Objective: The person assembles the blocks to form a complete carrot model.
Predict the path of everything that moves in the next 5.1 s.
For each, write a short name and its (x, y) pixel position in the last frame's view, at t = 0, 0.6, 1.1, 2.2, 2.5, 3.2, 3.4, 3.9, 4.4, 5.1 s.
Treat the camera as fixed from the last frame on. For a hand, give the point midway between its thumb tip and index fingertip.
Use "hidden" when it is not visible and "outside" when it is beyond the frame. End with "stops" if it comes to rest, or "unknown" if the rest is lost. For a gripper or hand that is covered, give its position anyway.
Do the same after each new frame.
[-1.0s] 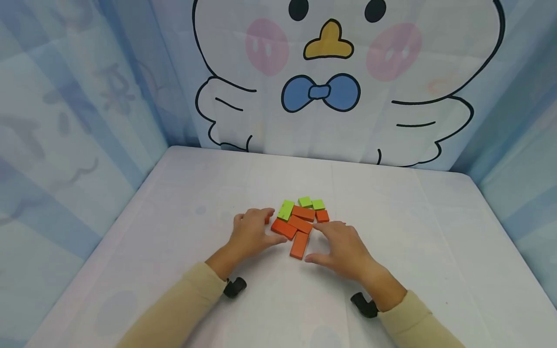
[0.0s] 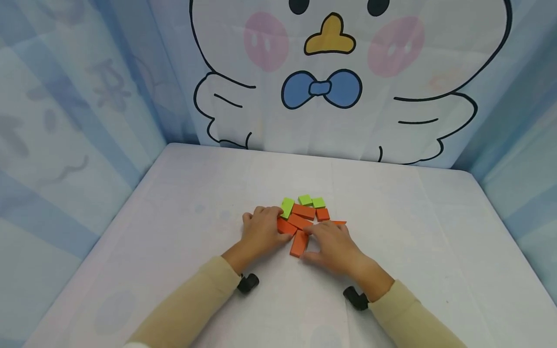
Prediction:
orange rectangular block: (285, 227) (286, 226) (281, 233) (260, 250) stops
orange rectangular block: (299, 244) (301, 244) (303, 249) (284, 254) (276, 253) stops
orange rectangular block: (300, 222) (300, 222) (300, 222) (300, 222) (300, 222) (300, 222) (296, 223) (301, 233) (297, 235) (291, 250)
left hand: (288, 224) (288, 222) (285, 230) (261, 246) stops
right hand: (303, 243) (302, 242) (306, 248) (287, 252) (278, 251) (287, 235) (294, 230) (303, 230) (300, 231) (293, 249)

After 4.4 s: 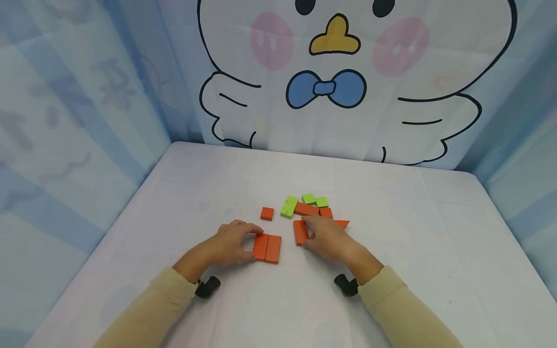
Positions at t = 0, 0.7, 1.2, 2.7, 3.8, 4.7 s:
orange rectangular block: (261, 246) (264, 247) (273, 247) stops
orange rectangular block: (274, 248) (277, 249) (286, 248) stops
orange rectangular block: (300, 233) (295, 249) (299, 249) stops
green rectangular block: (289, 206) (289, 206) (289, 206) (289, 206) (290, 201) (285, 219)
left hand: (262, 245) (266, 245) (275, 245) (272, 233) (286, 203) (279, 216)
right hand: (303, 230) (297, 248) (301, 248) (303, 249) unknown

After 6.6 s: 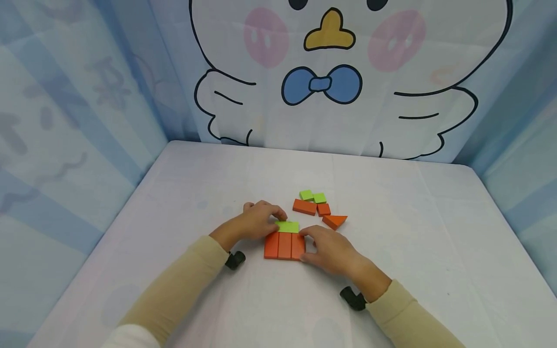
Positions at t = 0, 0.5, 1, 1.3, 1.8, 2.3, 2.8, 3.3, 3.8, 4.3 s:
small green square block: (306, 194) (306, 194) (306, 194) (306, 194) (309, 195) (305, 196) (300, 195) (300, 196) (301, 196) (290, 195)
left hand: (284, 223) (284, 223) (293, 201) (304, 192) (311, 191) (304, 192) (301, 192) (301, 194) (303, 194) (292, 193)

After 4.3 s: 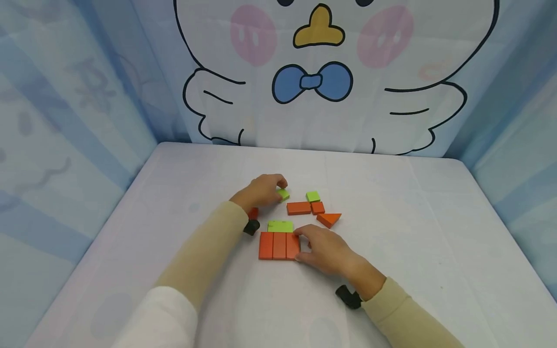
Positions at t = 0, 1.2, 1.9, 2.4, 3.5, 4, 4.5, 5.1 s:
small green square block: (283, 194) (265, 215) stops
left hand: (286, 193) (268, 214) (268, 215) (269, 214) (269, 223) stops

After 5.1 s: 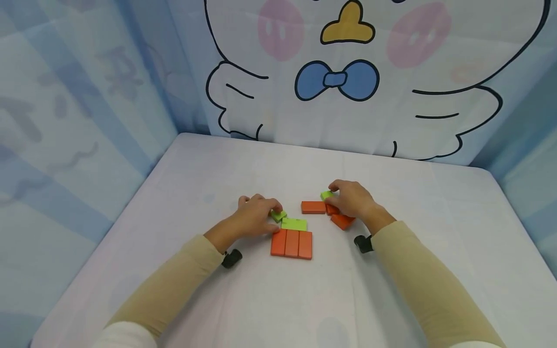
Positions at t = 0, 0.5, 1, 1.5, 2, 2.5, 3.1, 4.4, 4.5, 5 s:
small green square block: (327, 195) (327, 195) (328, 194) (330, 191) (322, 205) (318, 216) (313, 217) stops
right hand: (328, 194) (328, 193) (328, 192) (331, 189) (323, 202) (317, 214) (312, 216) (313, 215) (314, 213) (308, 224)

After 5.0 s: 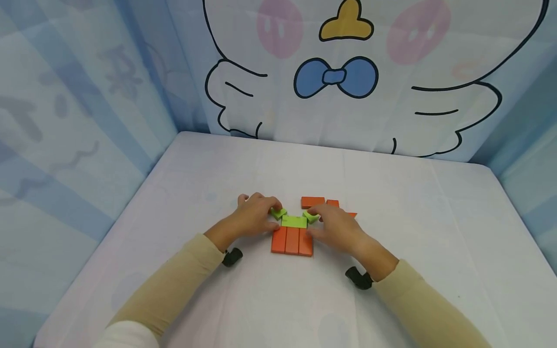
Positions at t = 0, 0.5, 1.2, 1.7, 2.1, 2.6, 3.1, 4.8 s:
small orange square block: hidden hidden (265, 207) (263, 209) (264, 212) (261, 223) (274, 244) (285, 259)
left hand: (282, 218) (282, 218) (274, 209) (265, 207) (264, 208) (260, 220) (272, 242) (284, 254)
right hand: (308, 221) (300, 233) stops

